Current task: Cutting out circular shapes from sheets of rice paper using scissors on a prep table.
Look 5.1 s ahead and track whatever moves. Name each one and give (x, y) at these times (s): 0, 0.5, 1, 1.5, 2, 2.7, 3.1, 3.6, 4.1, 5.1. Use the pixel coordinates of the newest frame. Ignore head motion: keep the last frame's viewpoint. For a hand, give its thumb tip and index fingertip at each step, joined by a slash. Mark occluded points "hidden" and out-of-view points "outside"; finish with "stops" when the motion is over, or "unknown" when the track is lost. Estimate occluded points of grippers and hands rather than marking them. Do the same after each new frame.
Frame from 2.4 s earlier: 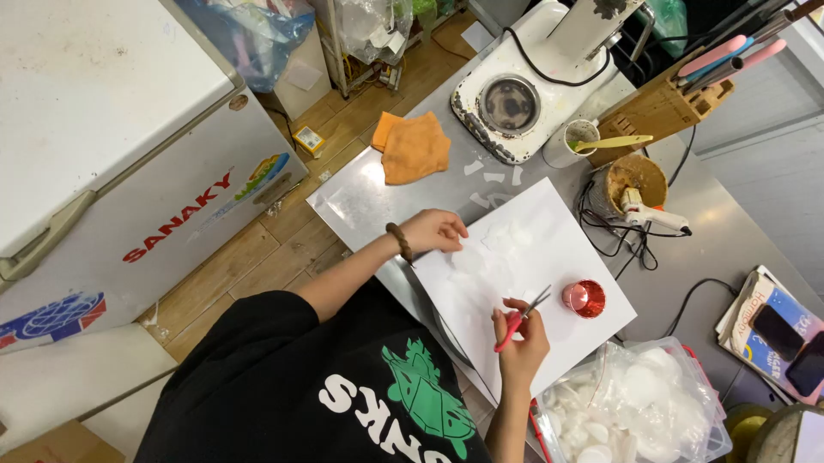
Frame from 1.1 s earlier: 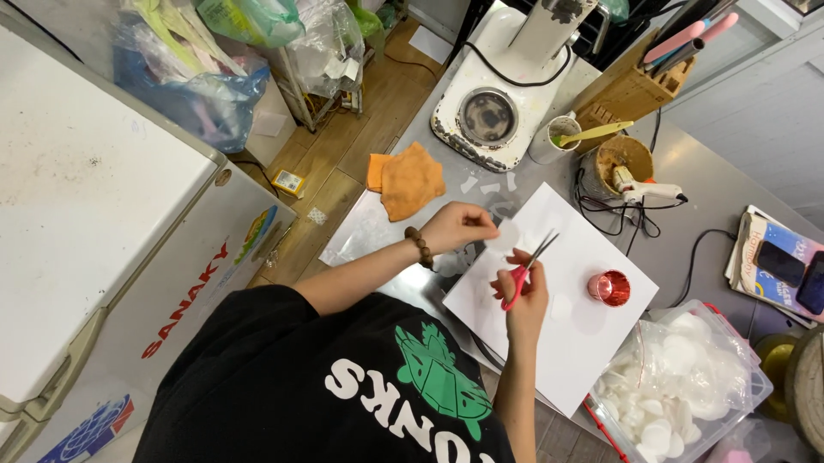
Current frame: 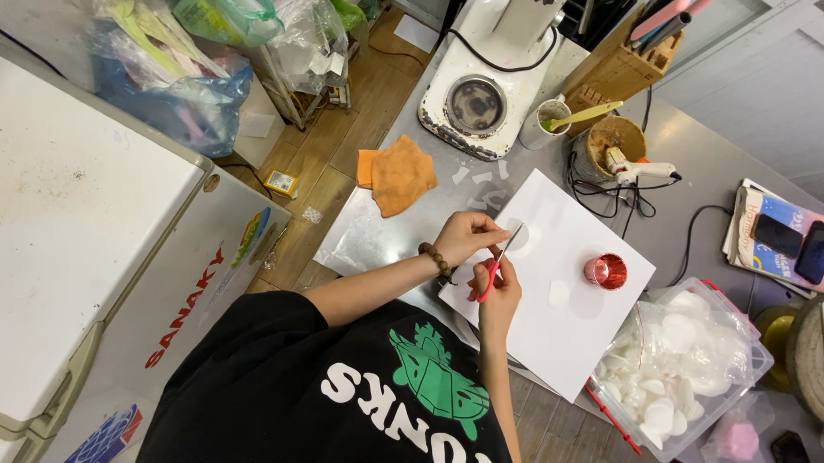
red-handled scissors: (497, 262) (508, 258) (541, 313) (516, 277) (540, 282) (547, 286) (529, 275) (522, 275) (523, 273) (532, 268)
small rice paper piece: hidden hidden (489, 274) (490, 271) (497, 266) (493, 264) (506, 262) (531, 232) (535, 233) hidden
left hand: (506, 234)/(500, 239) (508, 221)/(503, 223) (453, 209)/(445, 210) (481, 282)/(487, 262) (492, 279)/(493, 256) (481, 270)/(489, 252) (495, 265)/(498, 250) (527, 221)/(530, 216) (533, 224)/(534, 218) (499, 199)/(499, 194)
right hand: (476, 264)/(488, 245) (493, 255)/(497, 246) (519, 307)/(530, 305) (492, 282)/(508, 282) (512, 281)/(527, 281) (524, 285)/(543, 288) (508, 271)/(519, 273) (505, 283)/(508, 269) (503, 277)/(509, 266) (516, 268)/(517, 264)

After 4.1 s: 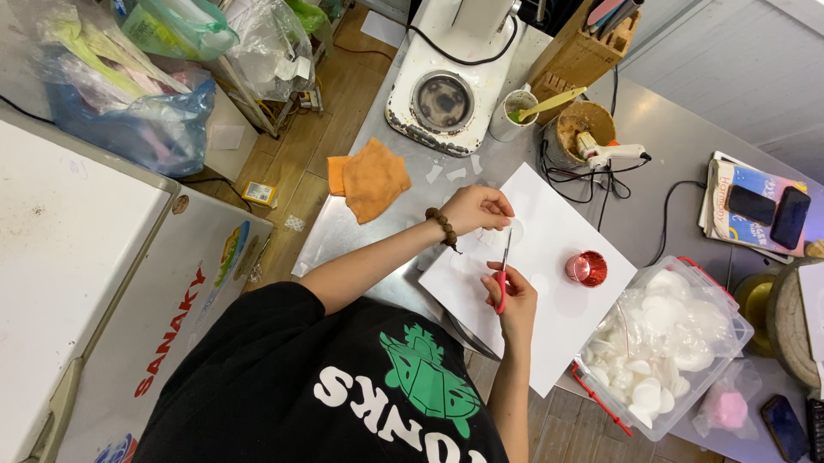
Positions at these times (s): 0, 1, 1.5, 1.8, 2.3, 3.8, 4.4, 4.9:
red-handled scissors: (502, 271) (512, 265) (511, 285) (503, 284) (505, 274) (507, 251) (527, 285) (513, 277)
small rice paper piece: hidden (460, 265) (467, 261) (478, 269) (513, 227) (491, 220) hidden hidden
left hand: (507, 221)/(509, 215) (475, 197)/(474, 193) (468, 265)/(460, 249) (473, 270)/(468, 256) (506, 220)/(500, 213) (489, 212)/(485, 210) (469, 264)/(470, 240) (476, 268)/(475, 249)
right hand: (483, 277)/(488, 266) (496, 267)/(497, 262) (493, 286)/(498, 279) (484, 285)/(490, 279) (490, 285)/(490, 267) (491, 250)/(490, 248) (510, 281)/(512, 281) (491, 279)/(500, 274)

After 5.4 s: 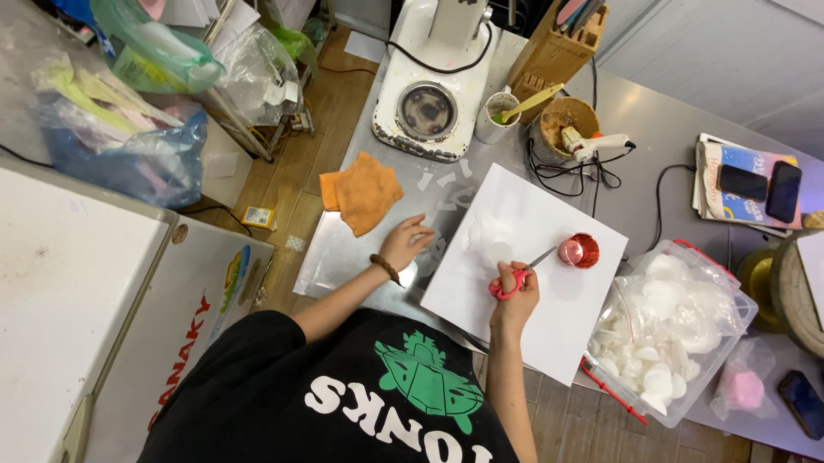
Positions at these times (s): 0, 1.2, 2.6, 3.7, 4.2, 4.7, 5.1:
red-handled scissors: (521, 273) (483, 269) (511, 273) (473, 257) (474, 259) (468, 260) (505, 281)
small rice paper piece: (497, 255) (496, 228) hidden hidden hidden hidden hidden
small rice paper piece: hidden hidden hidden (486, 218) (486, 232) (479, 235) hidden
left hand: (432, 238)/(431, 232) (486, 227)/(478, 226) (466, 208)/(464, 199) (480, 224)/(470, 227) (481, 237)/(471, 240) (475, 241)/(467, 243) (439, 216)/(427, 221)
right hand: (502, 264)/(512, 266) (464, 275)/(474, 254) (490, 277)/(511, 277) (455, 261)/(458, 256) (457, 261)/(458, 259) (455, 258)/(453, 259) (478, 285)/(497, 282)

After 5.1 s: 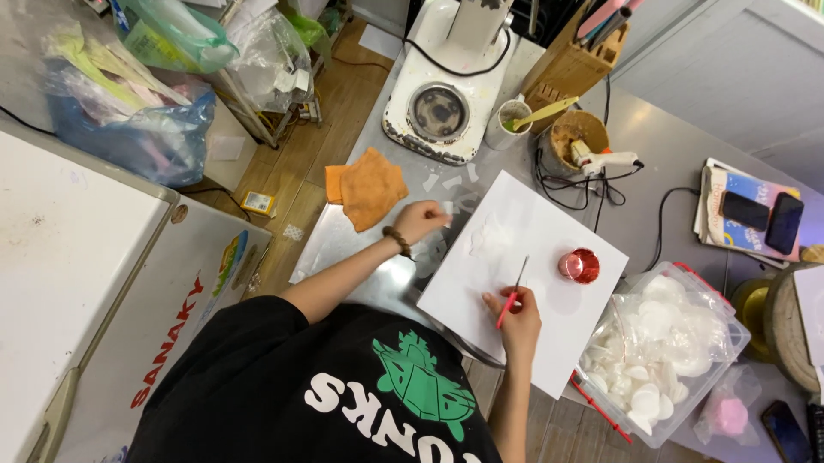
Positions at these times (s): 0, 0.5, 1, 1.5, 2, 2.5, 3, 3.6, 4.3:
red-handled scissors: (514, 292) (490, 299) (504, 300) (480, 295) (480, 281) (475, 280) (468, 282) stops
small rice paper piece: hidden hidden (455, 281) (468, 240) (481, 244) (473, 242) (463, 243) (461, 247) (480, 235)
left hand: (451, 220)/(439, 224) (449, 258)/(437, 254) (452, 292)/(452, 269) (459, 237)/(462, 229) (472, 240)/(473, 232) (465, 238)/(467, 228) (453, 236)/(457, 227) (453, 240)/(457, 233) (472, 226)/(469, 218)
right hand: (487, 294)/(505, 292) (468, 306)/(494, 300) (480, 300)/(502, 301) (466, 302)/(474, 297) (467, 288)/(470, 282) (460, 289)/(466, 281) (453, 292)/(460, 283) (449, 292)/(454, 282) (449, 291)/(452, 281)

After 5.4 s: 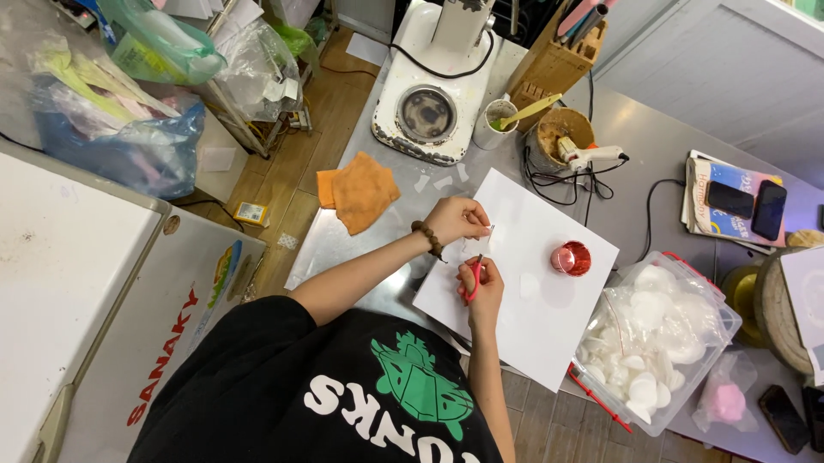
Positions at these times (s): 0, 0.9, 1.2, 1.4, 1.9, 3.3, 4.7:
red-handled scissors: (478, 266) (532, 285) (535, 292) (538, 286) (488, 272) (487, 265) (524, 309)
small rice paper piece: (529, 284) (516, 289) (512, 290) (509, 291) (483, 213) (493, 234) hidden
left hand: (487, 231)/(485, 225) (456, 235)/(454, 232) (469, 255)/(468, 250) (484, 267)/(479, 261) (481, 228)/(471, 243) (495, 247)/(475, 256) (432, 233)/(431, 221)
right hand: (463, 264)/(465, 265) (509, 286)/(537, 280) (513, 293)/(526, 297) (514, 283)/(522, 285) (477, 277)/(478, 264) (473, 264)/(472, 264) (509, 303)/(510, 307)

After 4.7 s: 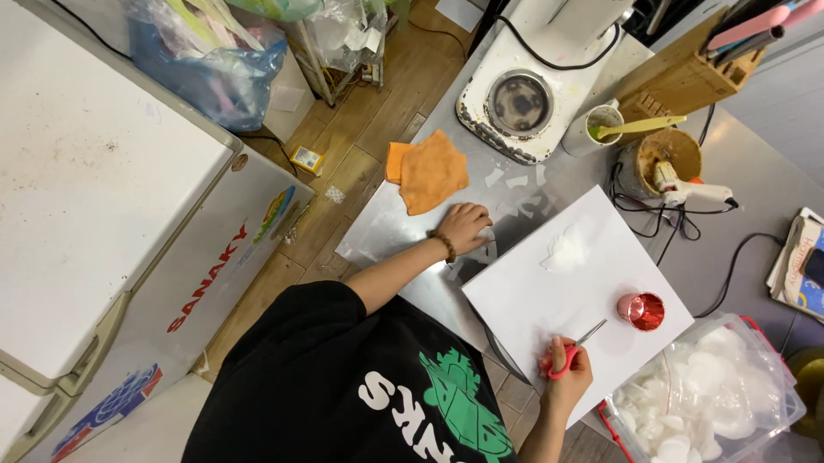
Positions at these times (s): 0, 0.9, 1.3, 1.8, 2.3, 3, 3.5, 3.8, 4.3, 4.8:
red-handled scissors: (573, 349) (520, 298) (534, 284) (536, 282) (544, 279) (565, 314) (568, 327) (566, 327) (556, 328) (556, 334)
small rice paper piece: hidden (541, 214) (568, 247) (572, 247) (564, 248) hidden hidden hidden hidden hidden
left hand: (489, 236)/(491, 224) (529, 211)/(530, 207) (556, 245)/(550, 244) (559, 247)/(551, 244) (558, 254)/(549, 250) (476, 210)/(476, 208) (494, 235)/(503, 193) (524, 208)/(537, 188) (494, 221)/(501, 197) (487, 219)/(488, 221)
right hand: (559, 338)/(558, 341) (506, 297)/(507, 289) (517, 283)/(519, 277) (517, 278)/(520, 275) (530, 271)/(525, 277) (552, 304)/(549, 307) (555, 317)/(553, 320) (549, 320)/(551, 321) (540, 320)/(544, 320) (538, 324)/(542, 325)

